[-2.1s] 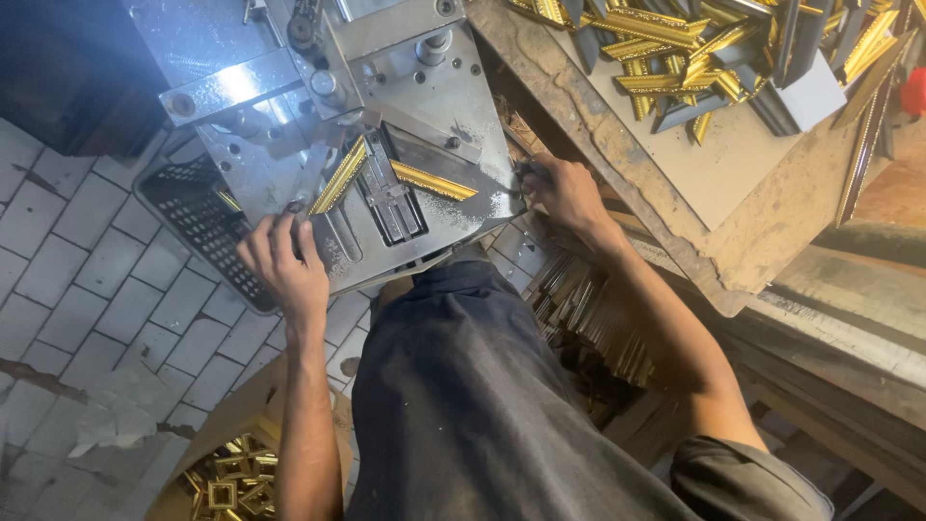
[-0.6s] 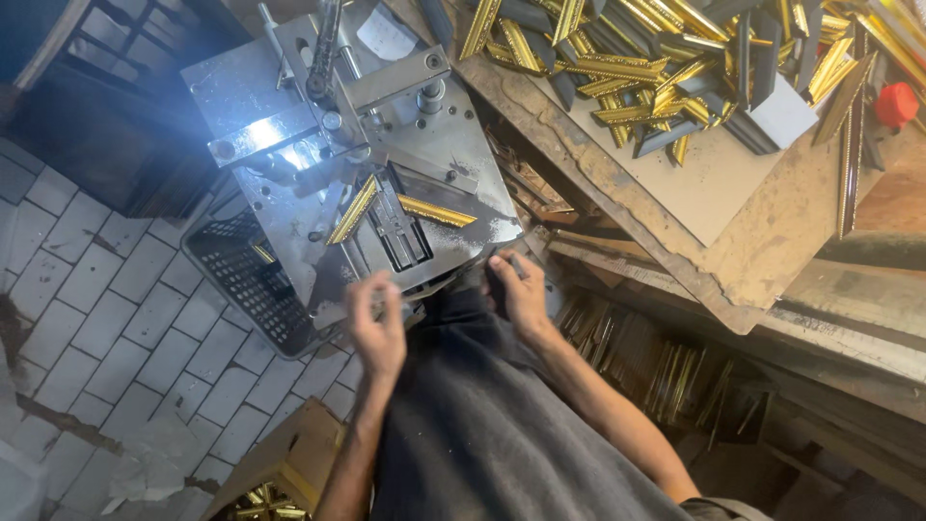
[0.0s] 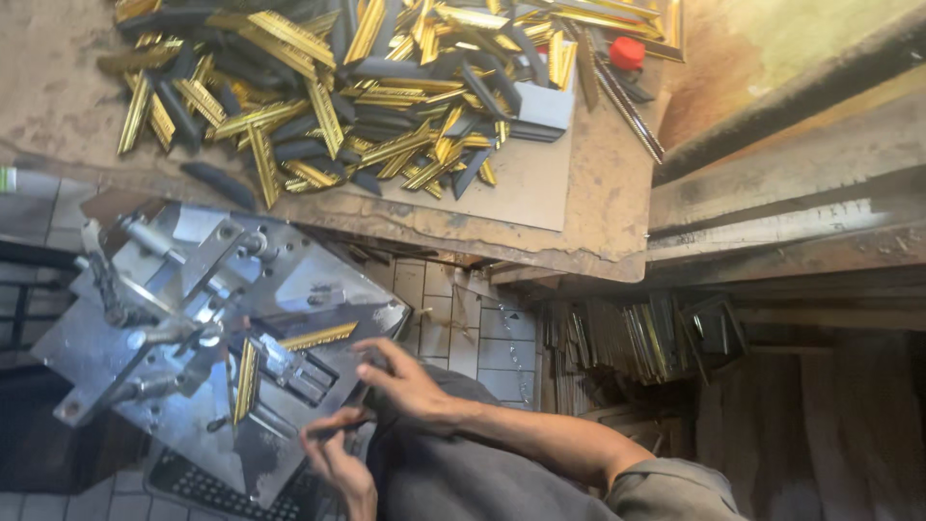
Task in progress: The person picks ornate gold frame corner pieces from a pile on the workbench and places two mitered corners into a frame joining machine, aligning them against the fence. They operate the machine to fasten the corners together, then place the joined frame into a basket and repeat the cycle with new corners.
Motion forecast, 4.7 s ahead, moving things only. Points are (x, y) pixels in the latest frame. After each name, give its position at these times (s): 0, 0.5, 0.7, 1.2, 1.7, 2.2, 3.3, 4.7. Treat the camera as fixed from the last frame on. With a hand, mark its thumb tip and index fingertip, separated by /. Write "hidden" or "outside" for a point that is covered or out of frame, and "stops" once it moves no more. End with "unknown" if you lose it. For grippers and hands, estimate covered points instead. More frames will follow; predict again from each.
gold mitered moulding piece: (327, 430) (297, 446) (291, 461) (304, 459) (327, 444) (340, 476) outside outside
gold mitered moulding piece: (373, 362) (550, 209) stops
long gold and grey moulding strip: (625, 109) (625, 109) (625, 109) (615, 131) (563, 187) (513, 320) (439, 408) (408, 366)
left hand: (337, 430)/(341, 418) (303, 440)/(299, 429) (308, 442)/(305, 431) (310, 447)/(305, 436) (331, 453)/(324, 438) (357, 454)/(358, 432) (373, 498)/(361, 484) (240, 517)/(221, 509)
right hand: (363, 371)/(356, 350) (537, 162)/(535, 143) (626, 150)/(666, 125) (657, 185)/(669, 181) (570, 309)/(594, 298) (391, 428)/(364, 386) (395, 493)/(362, 450) (488, 362)/(490, 343)

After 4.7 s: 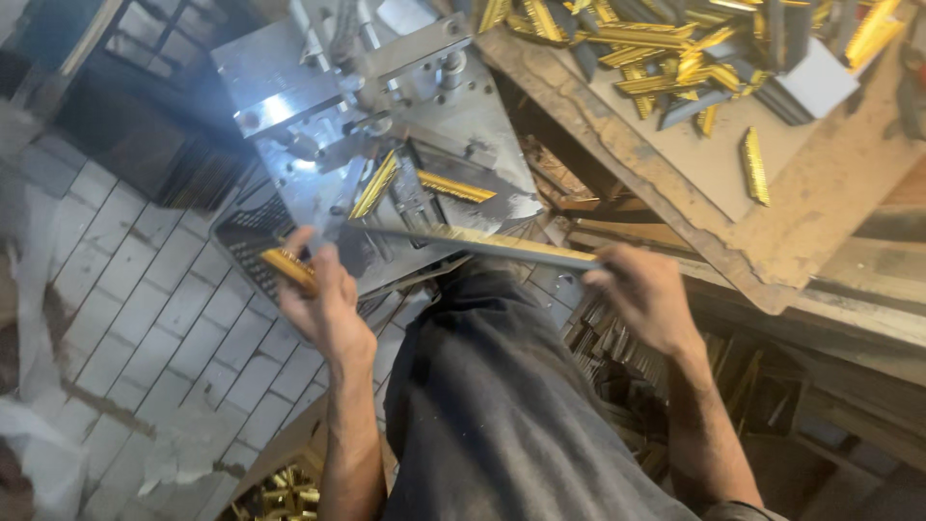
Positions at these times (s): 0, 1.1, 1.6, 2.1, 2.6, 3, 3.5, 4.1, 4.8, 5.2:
gold mitered moulding piece: (289, 268) (331, 296) (329, 303) (329, 306) (332, 306) (335, 305) (347, 295) (356, 298) (369, 282) (400, 272)
long gold and grey moulding strip: (485, 245) outside outside outside (918, 189) (901, 179) (887, 140) outside (807, 157) (773, 180)
left hand: (319, 258)/(306, 242) (330, 294)/(331, 276) (328, 300)/(331, 286) (328, 305)/(331, 288) (332, 305)/(334, 286) (334, 304)/(337, 287) (347, 295)/(353, 276) (353, 297)/(361, 280) (381, 290)/(368, 273) (408, 278)/(413, 256)
right hand: (592, 273)/(602, 259) (801, 225)/(804, 204) (791, 247)/(788, 219) (777, 252)/(783, 218) (765, 247)/(776, 215) (755, 233)/(763, 208) (801, 178)/(798, 167) (793, 221)/(797, 186) (820, 168)/(832, 151) (522, 233)/(515, 210)

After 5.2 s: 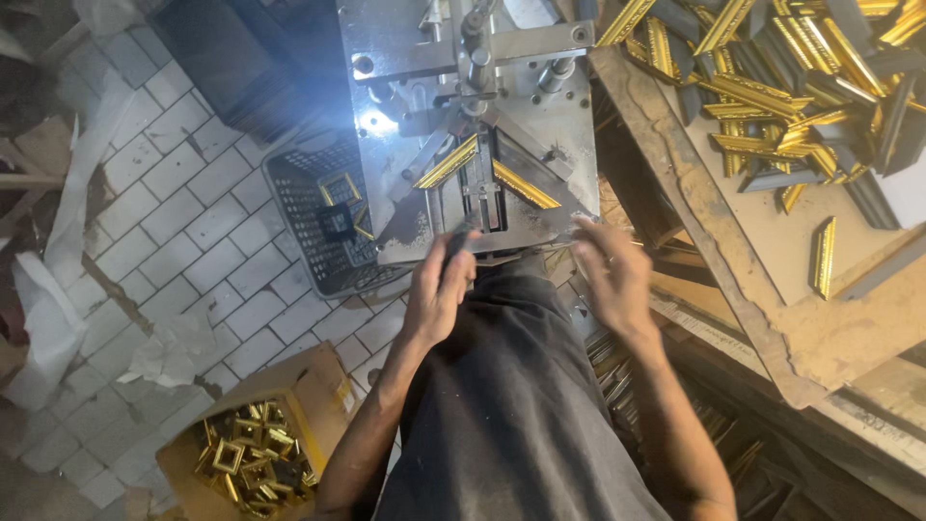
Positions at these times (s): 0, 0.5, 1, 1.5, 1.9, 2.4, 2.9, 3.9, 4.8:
gold mitered moulding piece: (447, 162) (447, 162) (447, 162) (435, 162) (414, 174) (440, 177) (451, 176) (453, 182) (458, 180)
gold mitered moulding piece: (525, 184) (525, 184) (525, 184) (525, 184) (497, 207) (507, 210) (514, 207) (506, 175) (510, 175)
gold mitered moulding piece: (454, 249) (492, 287) (439, 239) (395, 200) (371, 217) (409, 215) (425, 213) hidden hidden
gold mitered moulding piece: hidden (512, 275) (740, 239) (769, 251) (793, 261) stops
left hand: (462, 257)/(471, 238) (500, 286)/(516, 288) (453, 216)/(446, 188) (421, 194)/(410, 173) (400, 206)/(390, 185) (431, 205)/(422, 186) (444, 203)/(437, 183) (451, 208)/(460, 180) (457, 209)/(453, 176)
right hand: (584, 249)/(584, 224) (528, 268)/(522, 257) (791, 233)/(795, 233) unknown

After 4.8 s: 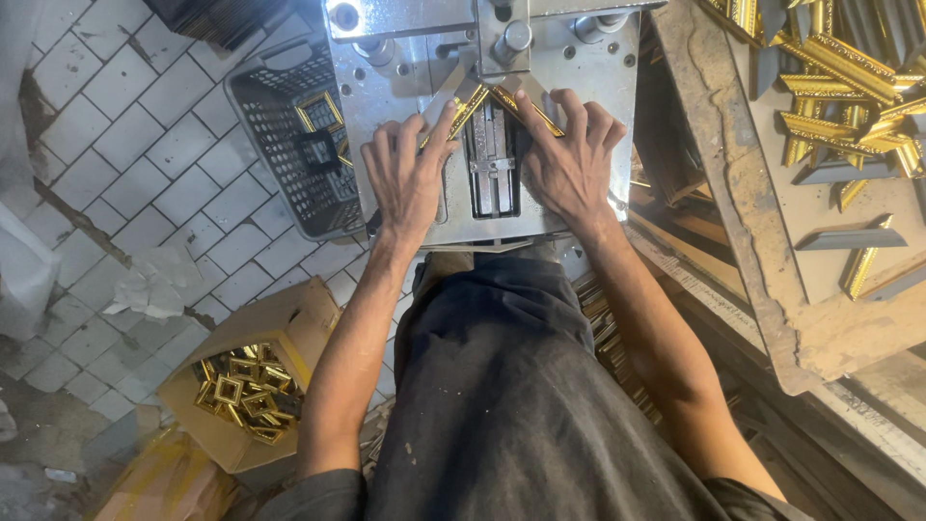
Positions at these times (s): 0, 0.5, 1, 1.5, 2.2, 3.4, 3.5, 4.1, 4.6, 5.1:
gold mitered moulding piece: (459, 114) (463, 112) (452, 99) (449, 110) (449, 110) (439, 214) (457, 215) (457, 215) (463, 199) (468, 185)
gold mitered moulding piece: (524, 110) (527, 111) (519, 101) (517, 108) (517, 108) (481, 210) (518, 211) (518, 211) (511, 216) (456, 107)
gold mitered moulding piece: hidden hidden (393, 130) (386, 132) (474, 169) (454, 118) (458, 117) (456, 109) (470, 122) (518, 94)
gold mitered moulding piece: (849, 239) (849, 239) (849, 239) (895, 224) (709, 164) (488, 178) (531, 145) (520, 106) (527, 128) (523, 174)
left hand: (455, 148)/(451, 108) (456, 151)/(444, 129) (424, 126)/(404, 94) (408, 126)/(383, 92) (484, 175)/(471, 136) (438, 152)/(437, 142) (442, 157)/(441, 145) (440, 142)/(441, 121) (460, 185)/(468, 176) (439, 163)/(450, 140)
right hand: (537, 154)/(522, 96) (539, 143)/(540, 130) (633, 148)/(640, 119) (850, 205)/(863, 200) (671, 168)/(669, 158) (527, 208)/(517, 184) (550, 194)/(548, 172) (537, 136)/(532, 124) (527, 164)/(538, 151) (554, 157)/(533, 134)

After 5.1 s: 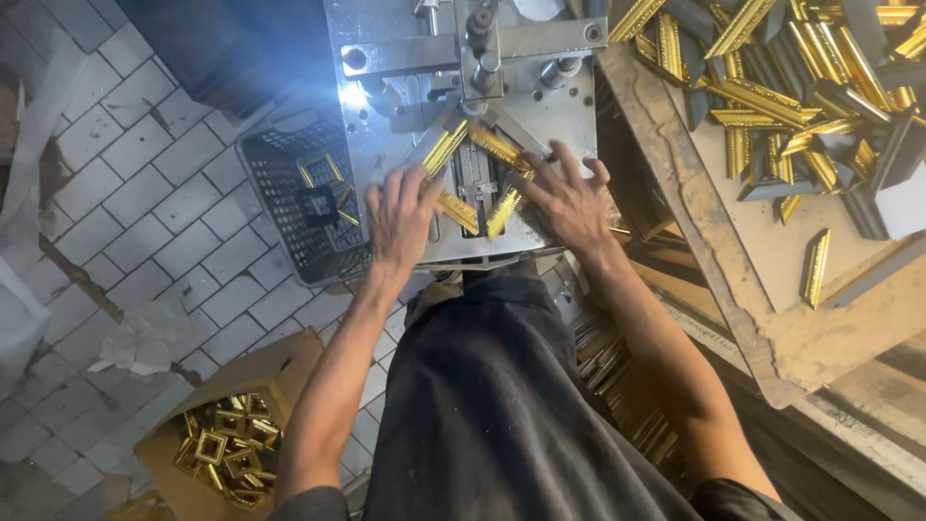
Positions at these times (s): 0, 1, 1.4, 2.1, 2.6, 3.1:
gold mitered moulding piece: (457, 211) (458, 215) (478, 184) (508, 136) (500, 161) (497, 162)
gold mitered moulding piece: (446, 148) (447, 153) (464, 166) (489, 185) (496, 212) (495, 214)
gold mitered moulding piece: (499, 148) (500, 167) (481, 179) (450, 198) (457, 230) (455, 232)
gold mitered moulding piece: (505, 210) (498, 223) (477, 189) (440, 130) (446, 170) (444, 175)
left hand: (432, 206)/(441, 185) (428, 202)/(441, 187) (443, 195)/(464, 177) (436, 175)/(439, 152) (429, 202)/(437, 187) (433, 204)/(437, 192)
right hand: (533, 200)/(513, 180) (516, 200)/(509, 178) (479, 204)/(475, 180) (511, 191)/(508, 165) (520, 209)/(506, 189) (513, 196)/(508, 176)

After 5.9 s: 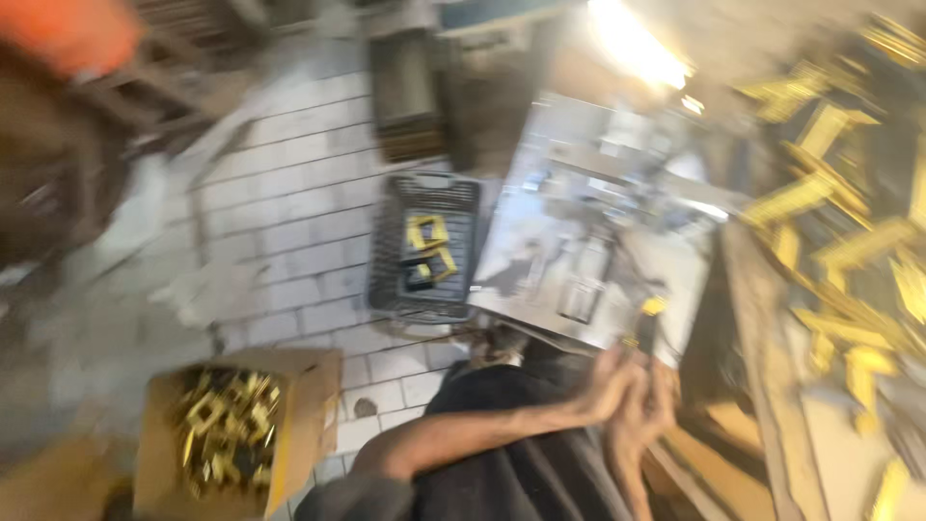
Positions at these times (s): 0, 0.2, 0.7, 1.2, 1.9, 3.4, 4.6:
gold mitered moulding piece: (888, 489) (888, 489) (888, 489) (888, 489) (888, 489) (874, 520) (609, 266)
gold mitered moulding piece: (647, 327) (700, 386) (617, 287) (622, 315) (605, 277) (594, 272) (594, 272)
gold mitered moulding piece: hidden (559, 306) (503, 229) (558, 269) (569, 261) (559, 262) (559, 262)
gold mitered moulding piece: hidden hidden hidden hidden hidden (505, 264) (489, 233)
left hand: (645, 358)/(660, 355) (564, 317)/(562, 320) (517, 270)/(521, 245) (546, 290)/(551, 277) (557, 277)/(556, 262) (519, 267)/(512, 241) (492, 257)/(508, 243)
right hand: (641, 371)/(654, 358) (694, 405)/(710, 393) (599, 310)/(618, 293) (624, 357)/(630, 341) (616, 304)/(620, 289) outside (614, 303)/(621, 272)

